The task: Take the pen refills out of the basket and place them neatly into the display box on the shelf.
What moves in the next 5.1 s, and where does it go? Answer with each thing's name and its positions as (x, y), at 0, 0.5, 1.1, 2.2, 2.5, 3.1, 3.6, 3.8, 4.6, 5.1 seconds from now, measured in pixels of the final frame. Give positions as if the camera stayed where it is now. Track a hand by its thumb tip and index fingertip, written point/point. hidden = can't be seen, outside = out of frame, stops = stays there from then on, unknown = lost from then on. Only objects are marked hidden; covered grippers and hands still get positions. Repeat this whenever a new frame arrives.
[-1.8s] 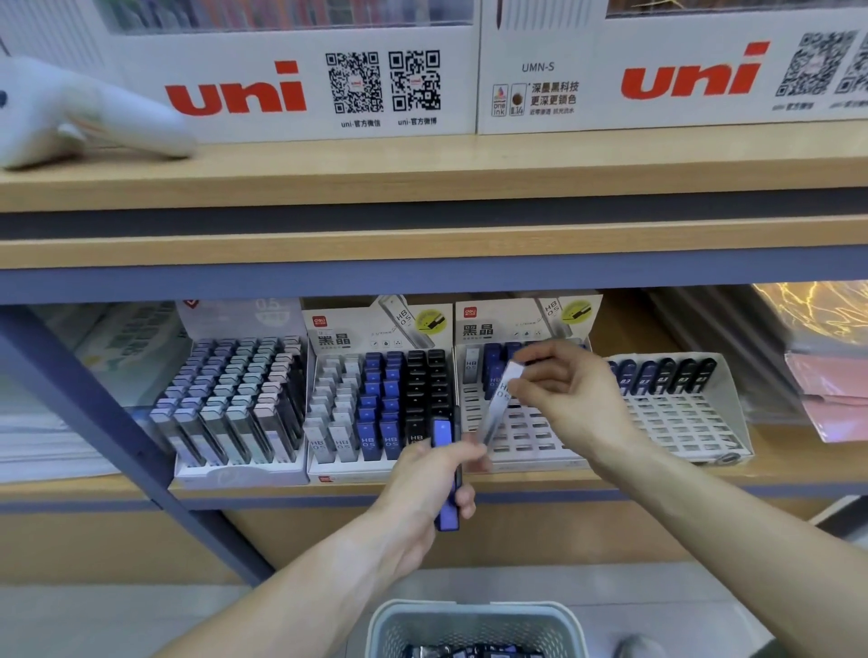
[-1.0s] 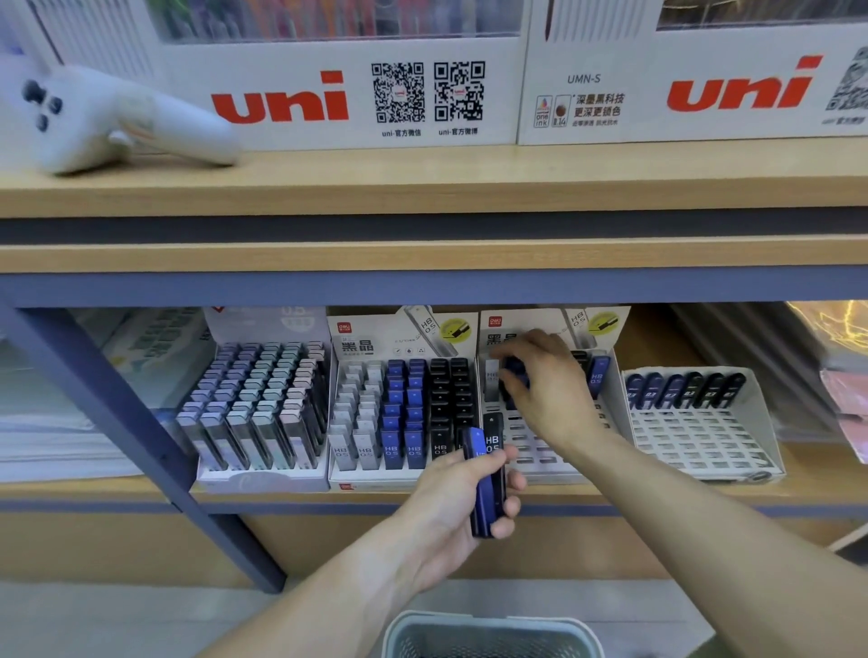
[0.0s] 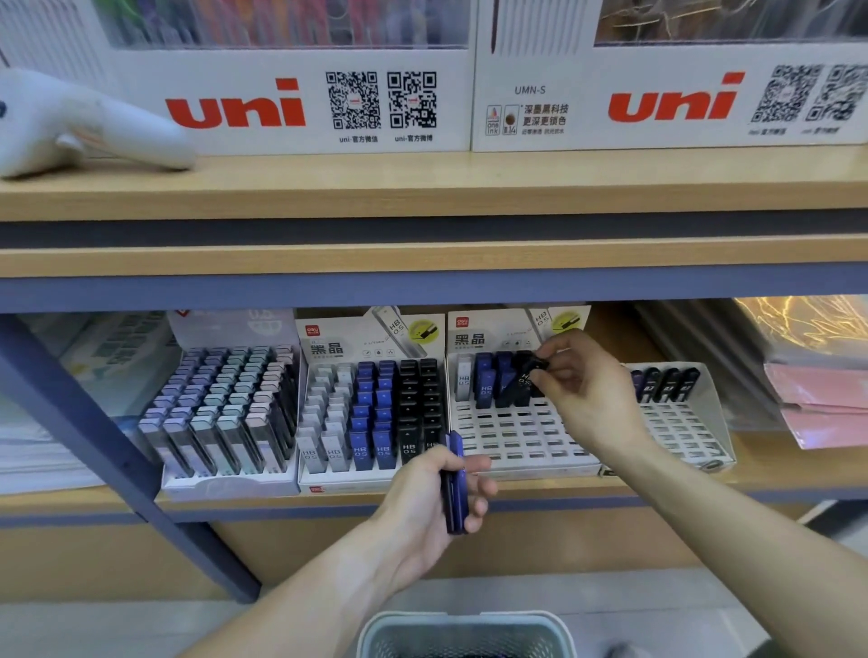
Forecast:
black refill case: (521, 381) (549, 375) (544, 382) stops
blue refill case: (458, 480) (475, 461) (484, 449) (494, 393) (491, 391) stops
black refill case: (449, 488) (465, 465) (463, 454) (458, 464) (459, 465) (465, 449) (509, 438) (552, 387) (533, 391) (527, 391)
left hand: (466, 464)/(492, 470) (491, 447)/(504, 437) (483, 445)/(499, 443) (467, 466)/(506, 468) (468, 465)/(493, 457) (468, 451)/(486, 439) (500, 454)/(494, 439) (485, 449)/(493, 428) (487, 456)/(505, 426) (490, 464)/(502, 429)
right hand: (535, 373)/(541, 358) (566, 374)/(561, 359) (567, 382)/(552, 351) (507, 392)/(500, 382) (505, 385)/(498, 374) (506, 387)/(489, 368) (514, 408)/(516, 388) (568, 381)/(575, 366) (545, 384)/(541, 370) (547, 388)/(532, 363)

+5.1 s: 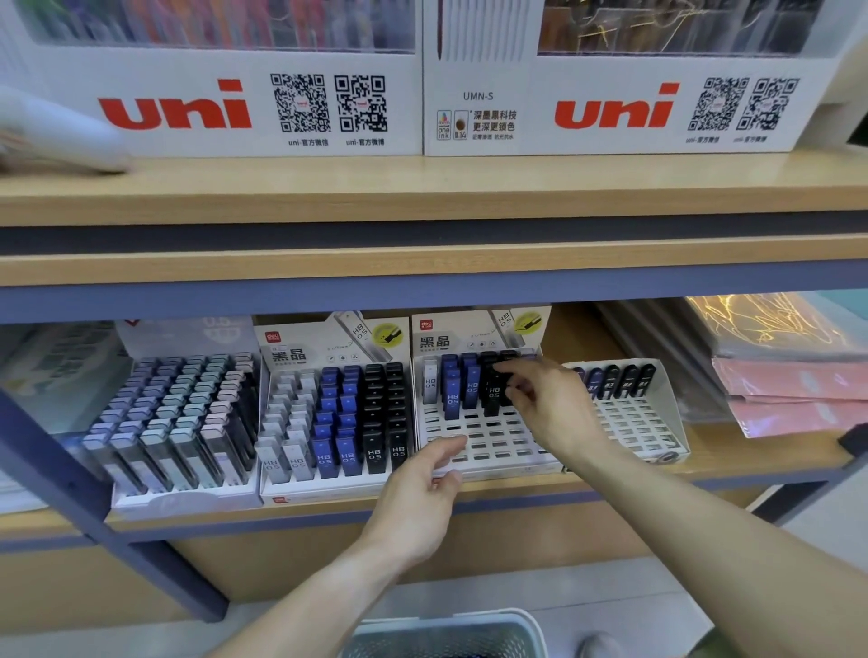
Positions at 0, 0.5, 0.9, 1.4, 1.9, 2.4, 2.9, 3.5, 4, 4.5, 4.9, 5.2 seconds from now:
grey refill case: hidden hidden hidden hidden hidden hidden hidden (442, 552) (422, 474) (429, 469) (434, 437) (433, 392)
blue refill case: hidden hidden hidden hidden hidden hidden hidden (421, 534) (395, 467) (405, 473) (396, 465) (403, 450)
blue refill case: hidden hidden hidden hidden hidden hidden hidden (402, 526) (372, 459) (383, 464) (374, 460) (382, 448)
left hand: (456, 466)/(467, 430) (434, 561)/(445, 514) outside outside outside outside outside (438, 548)/(441, 550) (410, 479)/(413, 488) (419, 484)/(427, 489) (409, 469)/(408, 477) (418, 459)/(410, 469)
right hand: (511, 388)/(496, 364) (474, 539)/(467, 515) outside outside outside outside outside (465, 533)/(460, 507) (452, 460)/(437, 427) (446, 436)/(441, 416) (449, 413)/(452, 391) (446, 384)/(446, 374)

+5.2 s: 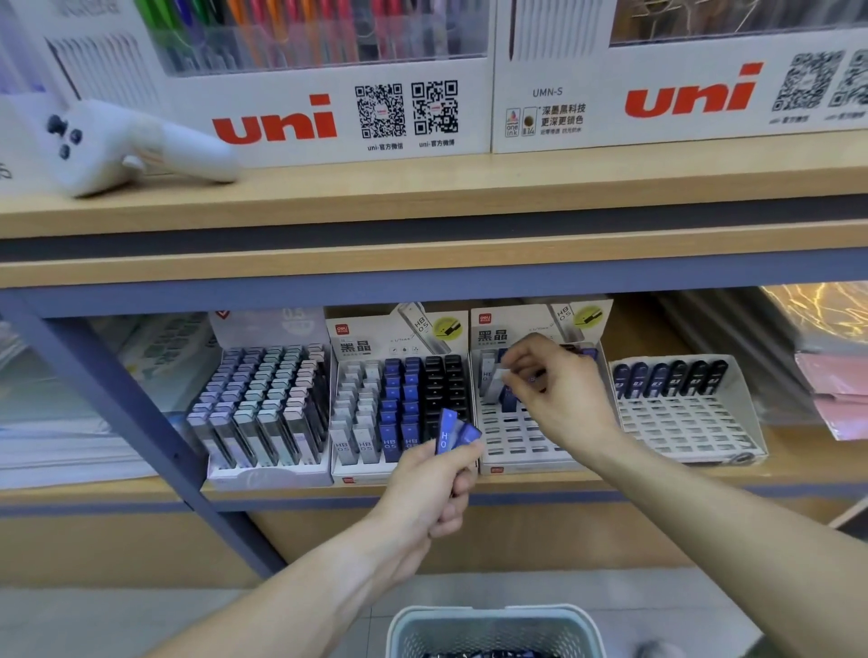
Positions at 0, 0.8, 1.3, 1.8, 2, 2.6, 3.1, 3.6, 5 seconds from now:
blue refill case: (467, 437) (475, 446) (489, 444) (494, 439) (494, 448) (540, 383) (534, 385) hidden hidden
grey refill case: hidden (459, 469) (471, 455) (472, 458) (475, 468) (477, 463) (484, 456) (496, 447) (490, 384)
blue refill case: (446, 434) (450, 422) (459, 430) (456, 434) (465, 438) (469, 438) (470, 450) (477, 448) (470, 453)
left hand: (481, 445)/(473, 455) (475, 428)/(484, 427) (489, 444)/(501, 423) (505, 455)/(501, 443) (503, 461)/(504, 454) (495, 456)/(508, 467) (484, 452)/(508, 451) (494, 446)/(511, 440) (472, 458)/(493, 450)
right hand: (507, 376)/(506, 366) (507, 385)/(496, 361) (499, 413)/(492, 404) (492, 417)/(494, 393) (497, 427)/(493, 391) (556, 374)/(557, 358) (544, 385)/(534, 372) (502, 402)/(501, 393) (503, 378)/(495, 365)

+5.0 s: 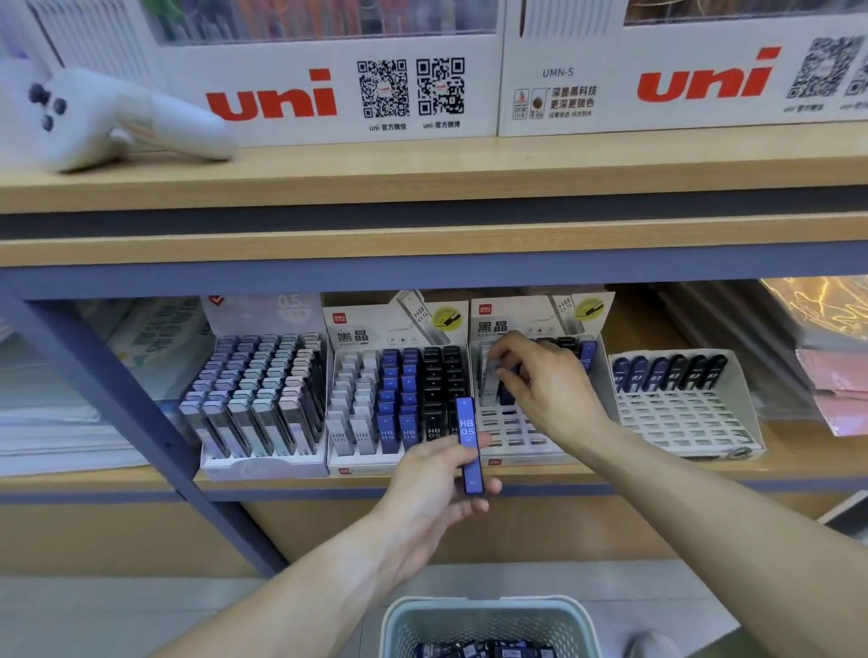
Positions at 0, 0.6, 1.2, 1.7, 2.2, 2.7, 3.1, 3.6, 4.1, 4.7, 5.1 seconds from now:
grey refill case: (491, 376) (506, 384) (474, 416) (496, 384) (488, 383) stops
blue refill case: (469, 445) (450, 443) (436, 413) (452, 428) (461, 433) (464, 436) (482, 430) (541, 399) (532, 385) (530, 380) (531, 377)
left hand: (471, 450)/(492, 442) (465, 446)/(477, 445) (479, 417)/(478, 429) (455, 415)/(485, 420) (461, 432)/(487, 423) (471, 446)/(488, 429) (489, 446)/(491, 431) (498, 436)/(505, 447) (495, 446)/(502, 431) (493, 450)/(498, 430) (500, 466)/(508, 448)
right hand: (502, 370)/(495, 357) (529, 359)/(514, 340) (482, 438)/(488, 427) (507, 377)/(513, 358) (496, 386)/(492, 370) (510, 386)/(492, 355) (500, 383)/(496, 381) (555, 379)/(565, 357) (552, 379)/(554, 364) (529, 387)/(513, 367) (507, 463)/(501, 443)

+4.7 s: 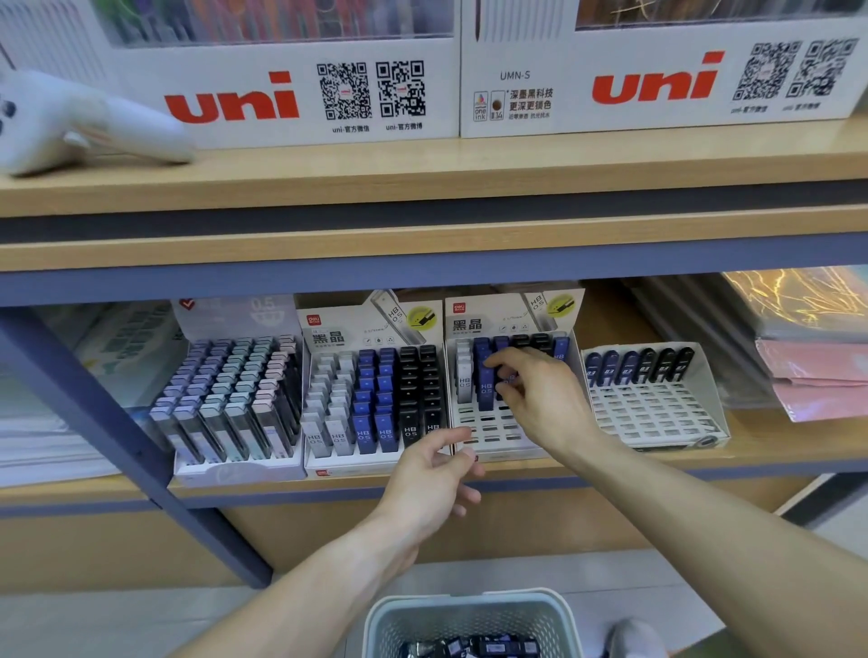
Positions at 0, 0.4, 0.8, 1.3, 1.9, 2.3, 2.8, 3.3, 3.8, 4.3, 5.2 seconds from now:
black refill case: hidden hidden hidden hidden hidden hidden hidden outside (490, 644) (489, 442) (499, 385)
black refill case: hidden hidden hidden hidden hidden hidden hidden hidden (446, 615) (428, 408) (456, 396)
bunch of blue refill cases: hidden hidden hidden hidden hidden hidden hidden hidden (460, 639) (435, 450) (455, 433)
left hand: (467, 447)/(472, 427) (474, 461)/(483, 444) outside/(461, 619) outside outside outside outside outside (457, 626)/(466, 645) (430, 432)/(447, 447) (459, 408)/(475, 420)
right hand: (503, 383)/(487, 364) (480, 459)/(474, 439) outside/(516, 640) outside outside outside outside outside outside (495, 469)/(483, 456) (515, 365)/(525, 344)

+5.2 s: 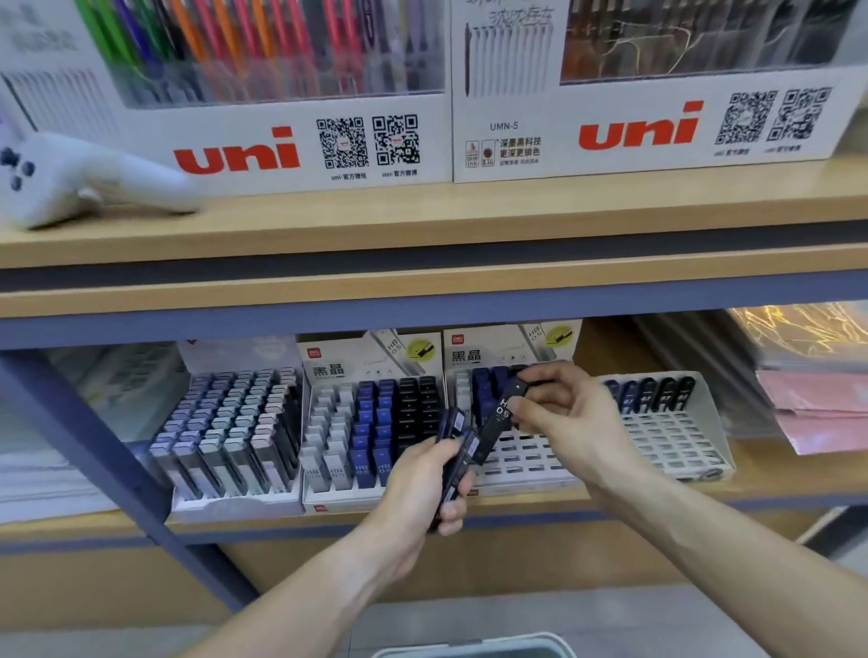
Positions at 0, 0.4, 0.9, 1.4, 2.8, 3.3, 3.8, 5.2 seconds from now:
black refill case: (498, 419) (554, 391) (548, 403) (546, 405) hidden (543, 412) hidden hidden
black refill case: (454, 430) (468, 432) (476, 432) (476, 434) (500, 431) (553, 396) (528, 415) hidden
bunch of blue refill cases: (454, 468) (471, 465) (479, 465) (479, 467) (484, 472) (478, 484) (478, 485) (483, 471)
left hand: (458, 443)/(474, 455) (474, 445)/(486, 451) (485, 440)/(494, 455) (485, 441)/(493, 455) (504, 450)/(505, 473) (478, 441)/(506, 483) (483, 456)/(511, 476) (485, 455)/(505, 476)
right hand: (513, 399)/(523, 378) (565, 387)/(564, 373) (560, 394)/(552, 380) (571, 397)/(549, 378) (518, 414)/(511, 400) (558, 388)/(565, 370) (543, 409)/(522, 391) (513, 436)/(508, 418)

